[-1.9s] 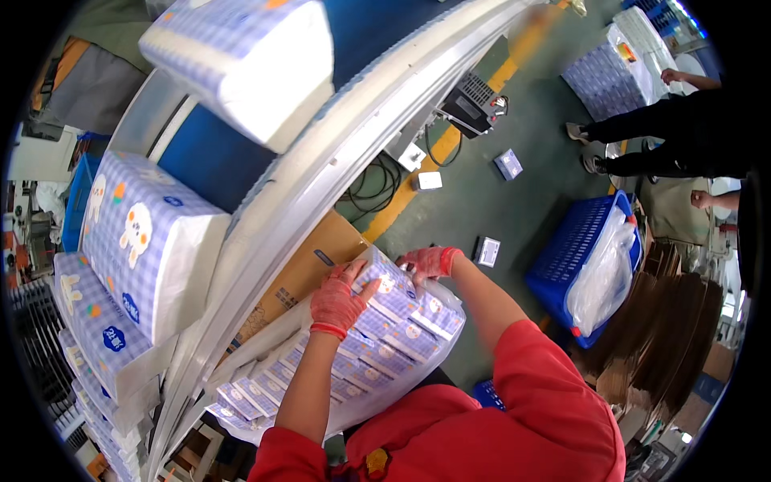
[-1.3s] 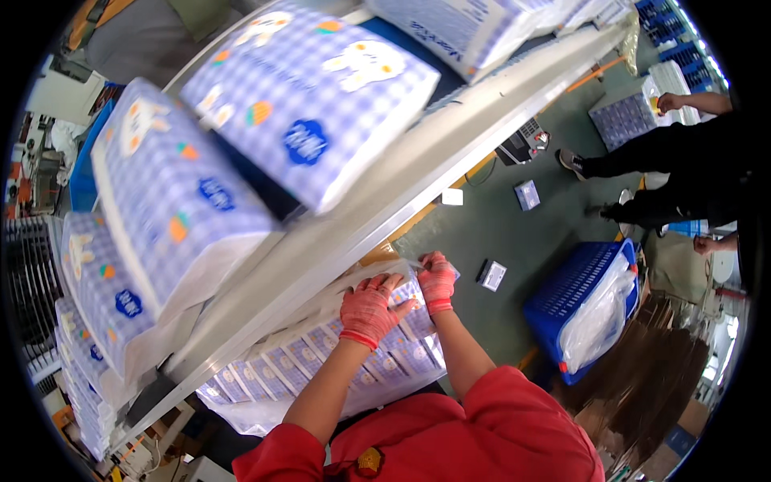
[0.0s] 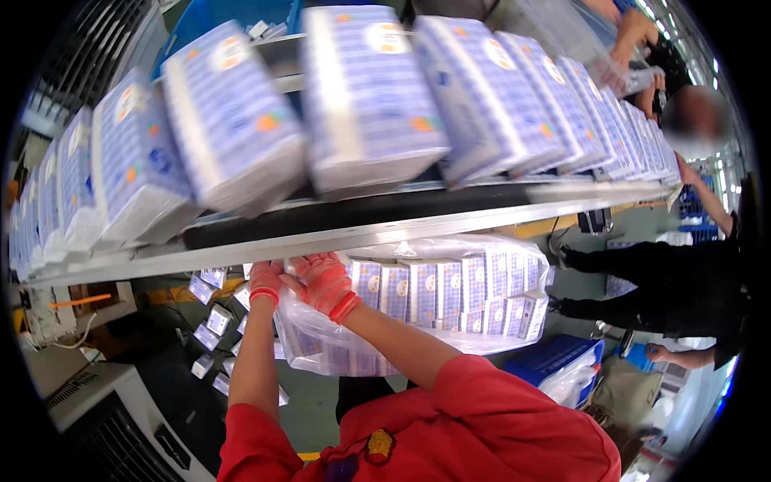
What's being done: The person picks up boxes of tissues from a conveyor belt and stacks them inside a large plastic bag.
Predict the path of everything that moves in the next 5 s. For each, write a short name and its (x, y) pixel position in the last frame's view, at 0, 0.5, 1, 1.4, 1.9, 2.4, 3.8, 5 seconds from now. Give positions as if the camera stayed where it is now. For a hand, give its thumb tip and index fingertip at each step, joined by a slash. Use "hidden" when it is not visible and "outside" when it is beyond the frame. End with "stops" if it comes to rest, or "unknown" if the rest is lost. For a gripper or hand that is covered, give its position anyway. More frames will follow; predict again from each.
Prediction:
large clear plastic bag of tissue packs: (412, 304) (402, 315) (347, 327) (329, 331) (314, 335) (322, 329) (502, 311) (548, 294)
left hand: (278, 264)/(274, 253) (291, 317)/(275, 304) (346, 350)/(321, 335) (355, 384)/(327, 347) (336, 394)/(347, 369) (327, 402)/(334, 381) (471, 342)/(485, 309) (486, 301)/(483, 269)
right hand: (286, 280)/(293, 255) (307, 259)/(312, 250) (329, 351)/(311, 334) (370, 327)/(357, 315) (330, 329)/(309, 311) (326, 303)/(302, 322) (497, 350)/(494, 348) (584, 339)/(582, 332)

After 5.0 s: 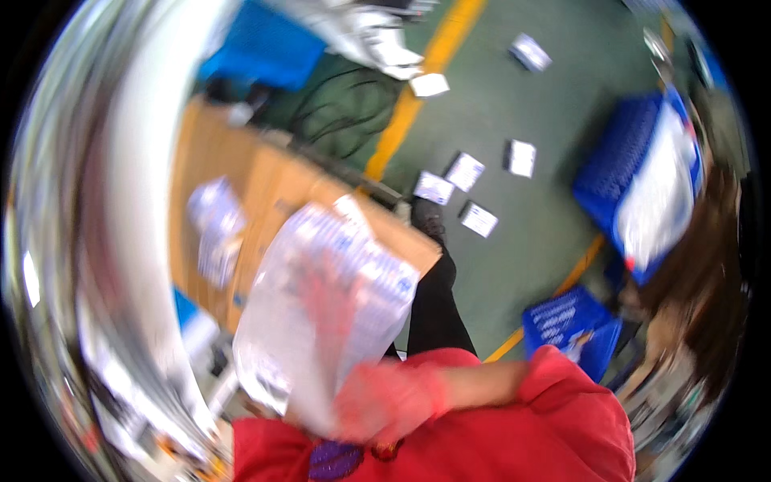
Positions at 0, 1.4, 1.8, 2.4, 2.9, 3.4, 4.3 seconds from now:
large clear plastic bag of tissue packs: (319, 316) (326, 300) (318, 293) (280, 346) stops
row of purple checked tissue packs: hidden hidden (170, 282) (158, 227) (170, 257) (187, 242) (137, 238)
left hand: (356, 279)/(323, 252) (283, 338)/(276, 329) (318, 351)/(296, 338) (149, 391)/(141, 394) (155, 387)/(151, 391) (159, 377)/(136, 371) (137, 411)/(120, 411)
right hand: (354, 415)/(352, 401) (326, 271)/(306, 237) (350, 322)/(325, 315) (59, 200)/(55, 130) (94, 277)/(59, 182) (101, 258)/(70, 185) unknown

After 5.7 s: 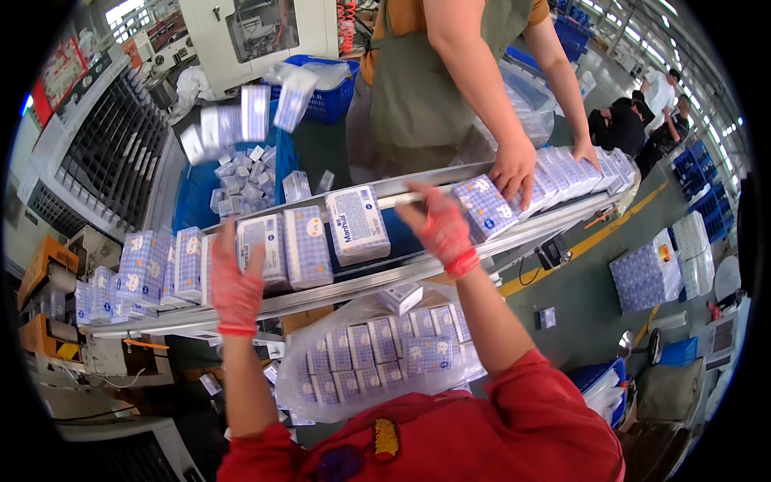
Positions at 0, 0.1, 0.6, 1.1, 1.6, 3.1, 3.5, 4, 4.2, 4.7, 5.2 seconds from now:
small bunch of purple tissue packs: (307, 245) (327, 236) (370, 226) (247, 110) hidden hidden hidden hidden hidden hidden hidden
single purple checked tissue pack: (401, 296) (401, 296) (401, 296) (401, 296) (401, 296) (401, 296) (393, 298) (509, 291) (549, 182) (537, 192) (529, 182)
row of purple checked tissue packs: hidden hidden hidden hidden hidden (302, 232) (302, 232) (329, 225) (365, 213) (376, 214) (391, 208)
left hand: (250, 237)/(221, 211) (283, 258)/(251, 237) (361, 248)/(320, 208) (208, 203)/(181, 160) (238, 133)/(211, 96) (273, 264)/(257, 240) (231, 281)/(225, 260) (222, 270)/(198, 266) (237, 252)/(215, 236) (238, 268)/(212, 256) (251, 249)/(229, 244)
right hand: (400, 195)/(413, 176) (398, 224)/(412, 220) (395, 234)/(405, 185) (404, 196)/(418, 155) (423, 362)/(422, 345) (424, 261)/(431, 242) (390, 309)/(397, 291) (528, 315)/(504, 259) (564, 210)/(549, 163) (532, 170)/(552, 173) (511, 167)/(523, 134)

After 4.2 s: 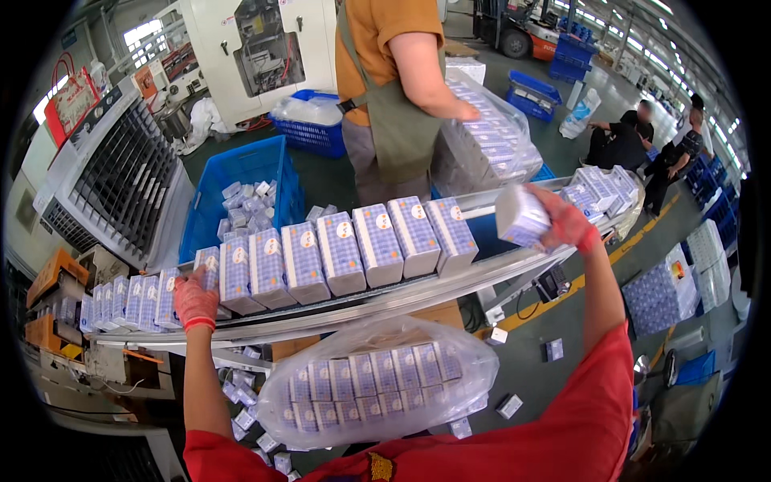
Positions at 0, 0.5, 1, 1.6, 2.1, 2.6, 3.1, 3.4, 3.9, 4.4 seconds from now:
row of purple checked tissue packs: (337, 253) (340, 256) (354, 250) (389, 242) (412, 236) (423, 238) (434, 220) (422, 255) (358, 261) (360, 392)
left hand: (215, 286)/(196, 270) (211, 300)/(189, 288) (224, 284)/(207, 278) (273, 285)/(245, 260) (309, 271)/(264, 239) (340, 261)/(305, 226) (354, 237)/(315, 195) (378, 273)/(342, 215) (346, 290)/(284, 224) (347, 411)/(317, 383)
right hand: (539, 245)/(522, 193) (514, 201)/(538, 202) (490, 200)/(503, 164) (505, 219)/(519, 189) (504, 218)/(520, 181) (515, 217)/(522, 183) (547, 194)/(553, 162) (480, 250)/(500, 192) (391, 274)/(463, 198) (382, 396)/(395, 364)

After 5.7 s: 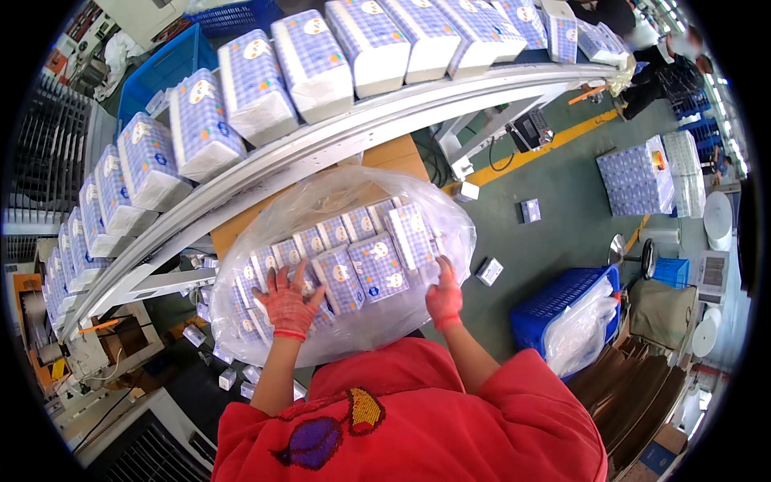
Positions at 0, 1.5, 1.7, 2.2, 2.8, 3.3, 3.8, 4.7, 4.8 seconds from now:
large clear plastic bag of tissue packs: (343, 265) (378, 243) (369, 264) (336, 278) stops
row of purple checked tissue packs: (359, 268) (403, 256) (408, 267) (357, 279) (368, 292) (366, 313) stops
short row of purple checked tissue packs: hidden hidden hidden hidden hidden (177, 132) (182, 140) (189, 123) (175, 105)
left hand: (324, 290)/(301, 261) (415, 249)/(398, 218) (433, 276)/(422, 248) (306, 289)/(281, 267) (340, 287)/(327, 264) (264, 232)/(235, 208) (128, 158)/(105, 163) (142, 164)/(103, 138) (121, 172)/(67, 145)
right hand: (424, 281)/(432, 254) (449, 249)/(455, 245) (474, 258)/(482, 244) (425, 265)/(439, 231) (358, 290)/(349, 268) (316, 134)/(314, 103) (243, 83)/(296, 20) (229, 96)/(282, 24) (227, 91)/(300, 2)

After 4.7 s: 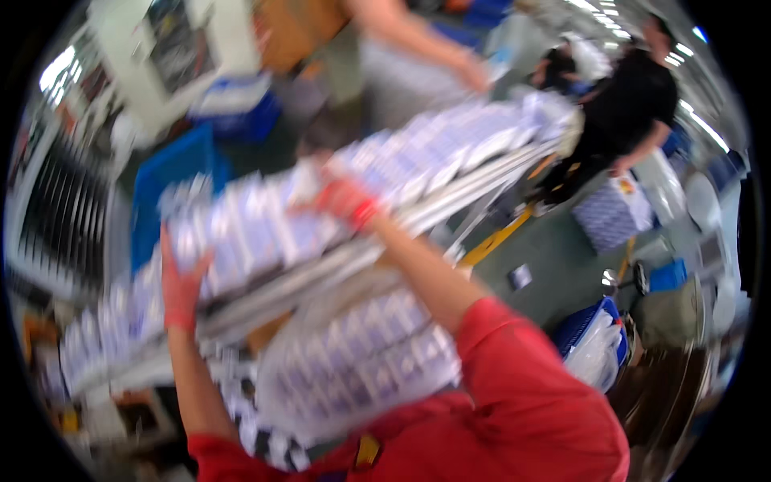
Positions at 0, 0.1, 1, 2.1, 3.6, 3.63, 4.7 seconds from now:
large clear plastic bag of tissue packs: (359, 355) (359, 355) (359, 355) (359, 355) (368, 350) (370, 353) (331, 366)
short row of purple checked tissue packs: (253, 229) (261, 217) (328, 385) hidden (322, 391) (322, 391) hidden
row of purple checked tissue packs: hidden hidden hidden hidden (161, 282) (161, 282) (191, 268)
left hand: (205, 257)/(163, 225) (203, 261)/(140, 222) (294, 401)/(275, 383) (231, 376)/(226, 372) (286, 360)/(263, 349) (287, 360)/(264, 349) (134, 304)/(110, 298)
right hand: (290, 212)/(318, 152) (307, 213)/(341, 142) (365, 380)/(361, 360) (278, 391)/(266, 374) (431, 310)/(444, 290) (436, 314)/(449, 297) (213, 255)/(247, 193)

